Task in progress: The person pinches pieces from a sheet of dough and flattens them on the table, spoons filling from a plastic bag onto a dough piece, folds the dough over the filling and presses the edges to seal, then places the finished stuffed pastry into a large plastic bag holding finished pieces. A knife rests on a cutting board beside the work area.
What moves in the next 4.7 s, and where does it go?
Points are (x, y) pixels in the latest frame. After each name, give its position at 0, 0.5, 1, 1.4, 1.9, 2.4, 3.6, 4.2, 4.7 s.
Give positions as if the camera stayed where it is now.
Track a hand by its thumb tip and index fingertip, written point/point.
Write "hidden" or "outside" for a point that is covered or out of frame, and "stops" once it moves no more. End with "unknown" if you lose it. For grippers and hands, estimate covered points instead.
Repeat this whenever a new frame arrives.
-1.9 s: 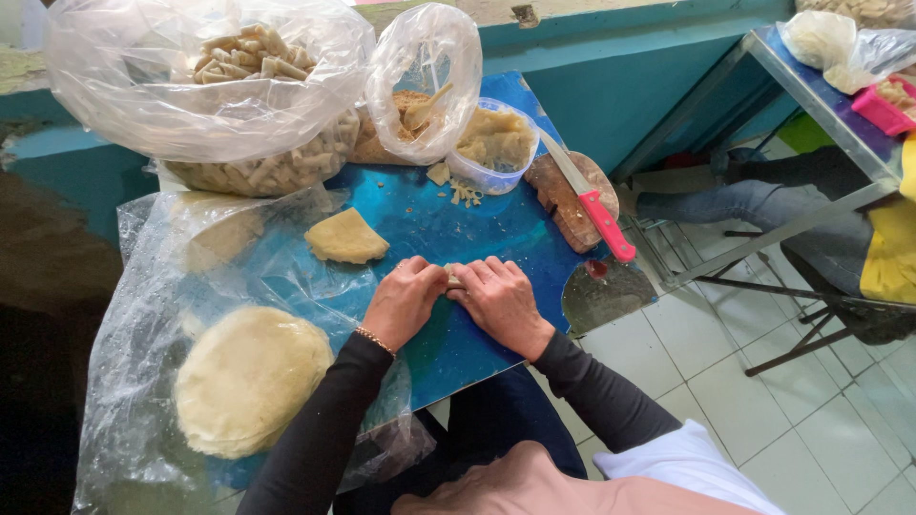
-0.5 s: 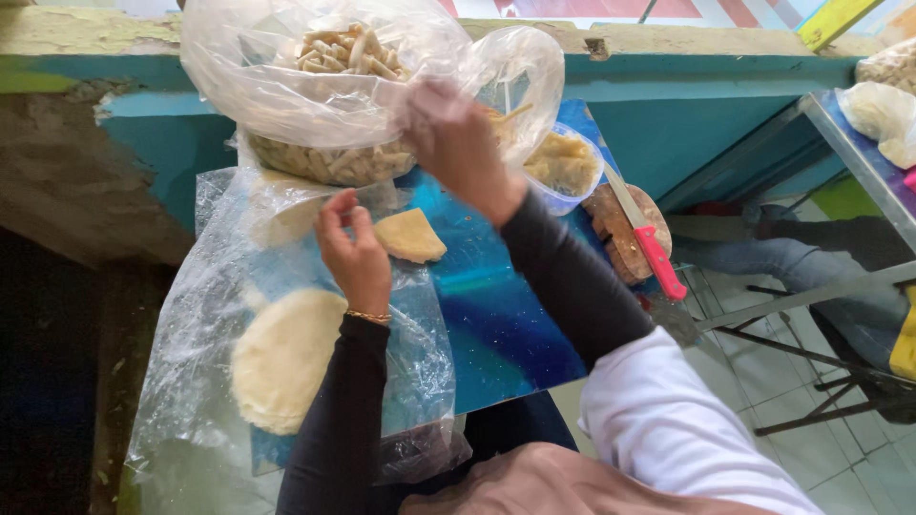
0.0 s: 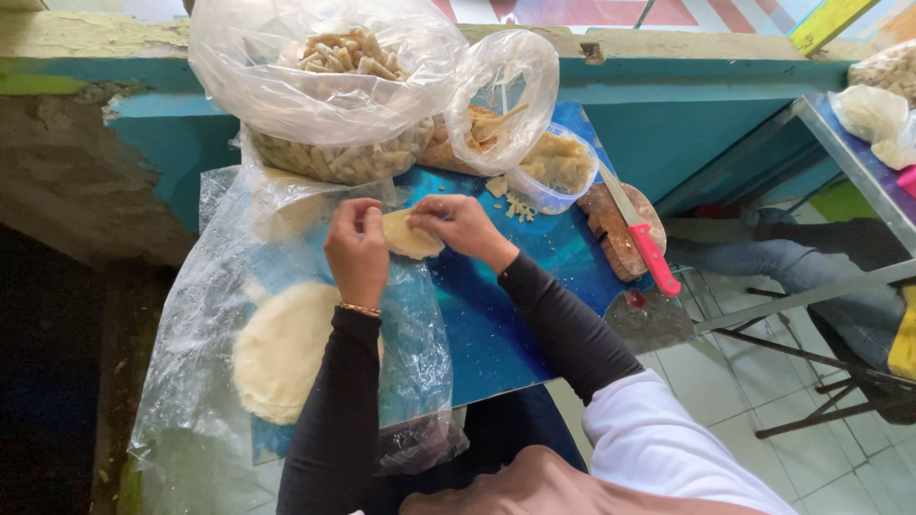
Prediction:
torn dough piece: hidden (441, 207) (494, 269) (510, 274) (506, 296) (555, 223) (566, 221) stops
thin dough wrapper: hidden hidden hidden hidden hidden hidden (416, 226) (473, 238) (491, 302)
left hand: (371, 212)/(370, 205) (405, 241)/(392, 209) (470, 275)/(472, 221) (479, 276)/(481, 268) (493, 294)/(489, 288) (459, 219)/(463, 196) (398, 225)/(397, 220) (430, 213)/(430, 210) (467, 305)/(468, 295)
right hand: (414, 221)/(413, 219) (458, 186)/(448, 184) (494, 259)/(479, 249) (507, 261)/(508, 254) (503, 289)/(503, 283) (559, 204)/(557, 201) (423, 214)/(423, 210) (482, 228)/(473, 227) (510, 337)/(493, 316)

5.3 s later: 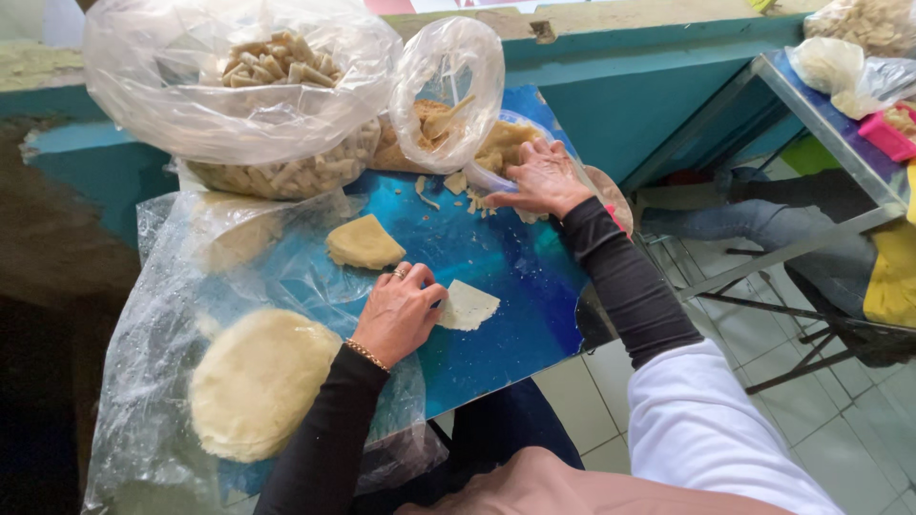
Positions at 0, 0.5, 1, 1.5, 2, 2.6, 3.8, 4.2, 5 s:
small beige spoon: (447, 117) (447, 117) (447, 117) (447, 117) (438, 133) (466, 161) (485, 281) (456, 111) (441, 124)
left hand: (436, 315)/(439, 302) (436, 311)/(439, 300) (434, 311)/(438, 298) (437, 310)/(440, 301) (377, 253)/(375, 249) (410, 256)/(410, 238) (457, 316)/(455, 309) (451, 326)/(451, 314) (433, 318)/(416, 313)
right hand: (488, 207)/(512, 178) (493, 243)/(487, 228) (497, 260)/(473, 243) (514, 199)/(513, 180) (454, 118)/(448, 116) (490, 147)/(487, 153) (494, 262)/(495, 256) (486, 106)/(481, 114) (484, 303)/(494, 296)

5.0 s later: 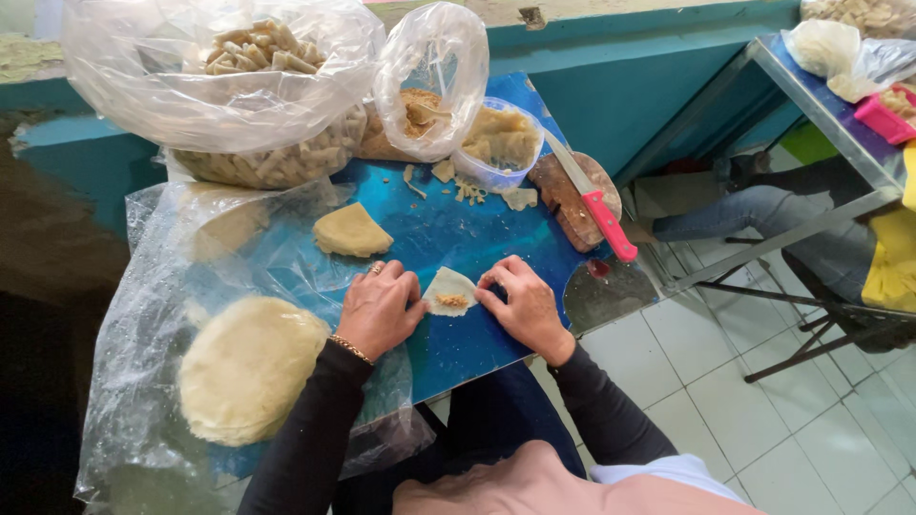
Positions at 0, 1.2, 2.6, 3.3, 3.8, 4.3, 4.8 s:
left hand: (425, 307)/(409, 303) (439, 295)/(437, 291) (443, 291)/(436, 285) (439, 277)/(437, 273) (339, 244)/(335, 217) (329, 236)/(333, 218) (323, 234)/(329, 221)
right hand: (476, 292)/(485, 285) (453, 293)/(455, 286) (451, 288)/(452, 279) (450, 294)/(446, 269) (439, 225)/(438, 219) (366, 243)/(370, 225) (363, 235)/(366, 225)

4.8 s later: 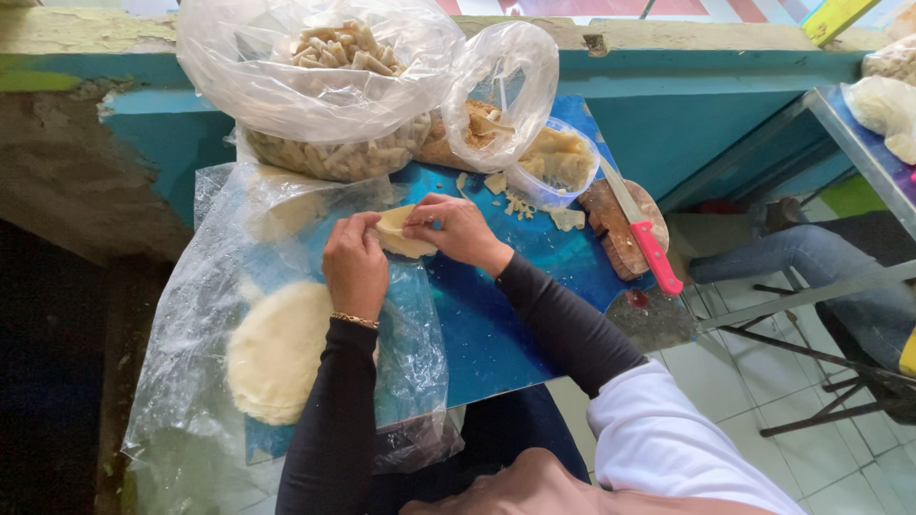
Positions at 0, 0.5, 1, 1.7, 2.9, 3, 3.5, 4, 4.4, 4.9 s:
thin dough wrapper: hidden hidden (395, 221) (398, 217) (491, 298) stops
small beige spoon: (490, 126) (490, 126) (490, 126) (490, 126) (490, 126) (488, 127) (482, 126) (493, 123) (514, 179) (503, 287)
left hand: (368, 229)/(376, 217) (372, 230)/(375, 222) (385, 232)/(368, 218) (385, 232)/(372, 221) (463, 306)/(464, 299) (464, 306)/(465, 299) (467, 309)/(469, 301) (457, 297)/(460, 290) (451, 273)/(455, 266) (467, 298)/(474, 286)
right hand: (405, 234)/(409, 225) (401, 228)/(405, 223) (401, 231)/(401, 226) (411, 209)/(408, 211) (528, 187)/(521, 171) (514, 149)/(508, 144) (489, 132)/(502, 130) (520, 109)/(520, 115) (547, 179)/(544, 181) (530, 273)/(531, 270)

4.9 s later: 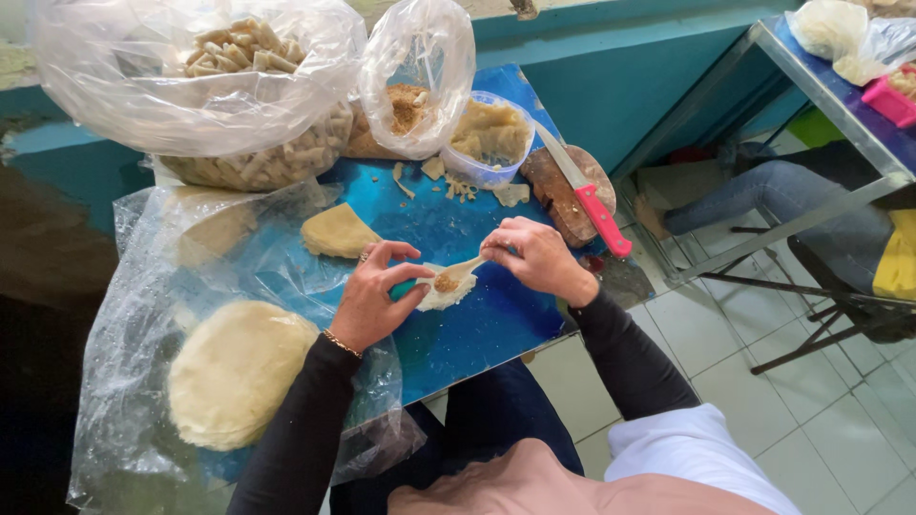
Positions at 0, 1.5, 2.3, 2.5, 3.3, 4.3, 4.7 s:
small beige spoon: (458, 273) (434, 139) (416, 117) stops
left hand: (425, 289)/(429, 276) (447, 296)/(442, 292) (417, 311)/(407, 301) (416, 302)/(409, 300) (439, 304)/(429, 299) stops
right hand: (487, 255)/(488, 251) (478, 128)/(474, 128) (470, 288)/(481, 276) (463, 287)/(471, 281) (449, 307)/(445, 292) (442, 298)/(442, 288) (445, 296)/(449, 290)

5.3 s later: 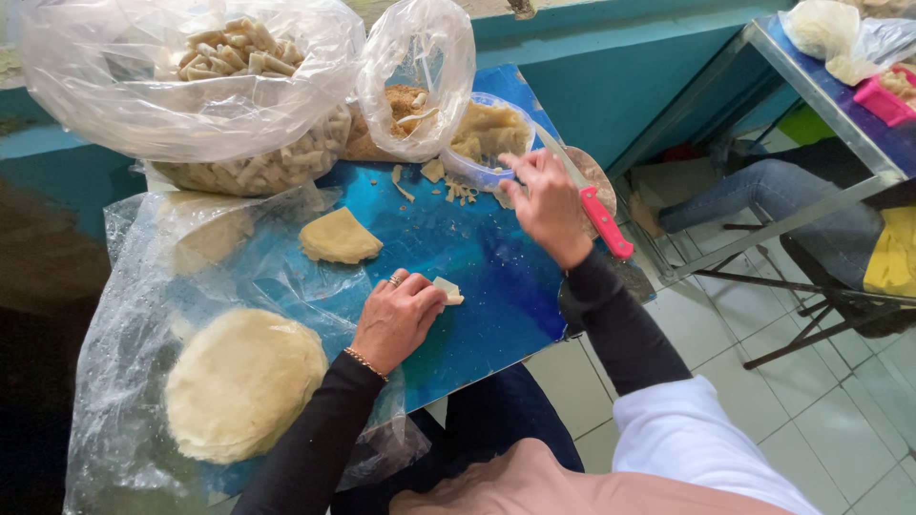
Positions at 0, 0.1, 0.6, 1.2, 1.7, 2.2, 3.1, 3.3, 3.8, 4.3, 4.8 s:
thin dough wrapper: (447, 293) (447, 292) (446, 293) (443, 293) (441, 289) (440, 288) (332, 55) outside hidden hidden hidden
thin dough wrapper: hidden hidden hidden hidden hidden hidden hidden hidden (338, 226) (403, 193) (443, 281)
left hand: (442, 307)/(439, 302) (442, 304)/(439, 300) (442, 306)/(438, 301) (436, 307)/(433, 304) (436, 301)/(433, 298) (432, 295)/(429, 288) (366, 248)/(369, 233) (339, 241)/(336, 224) (296, 231)/(292, 223) (351, 249)/(351, 236) (423, 296)/(423, 290)
right hand: (504, 185)/(503, 160) (499, 178)/(498, 161) (488, 232)/(470, 225) (470, 278)/(438, 270) (447, 314)/(450, 294) (457, 307)/(441, 294) (340, 47)/(336, 37) (312, 85)/(304, 66) (351, 236)/(355, 229) (416, 175)/(407, 175) (459, 292)/(449, 280)

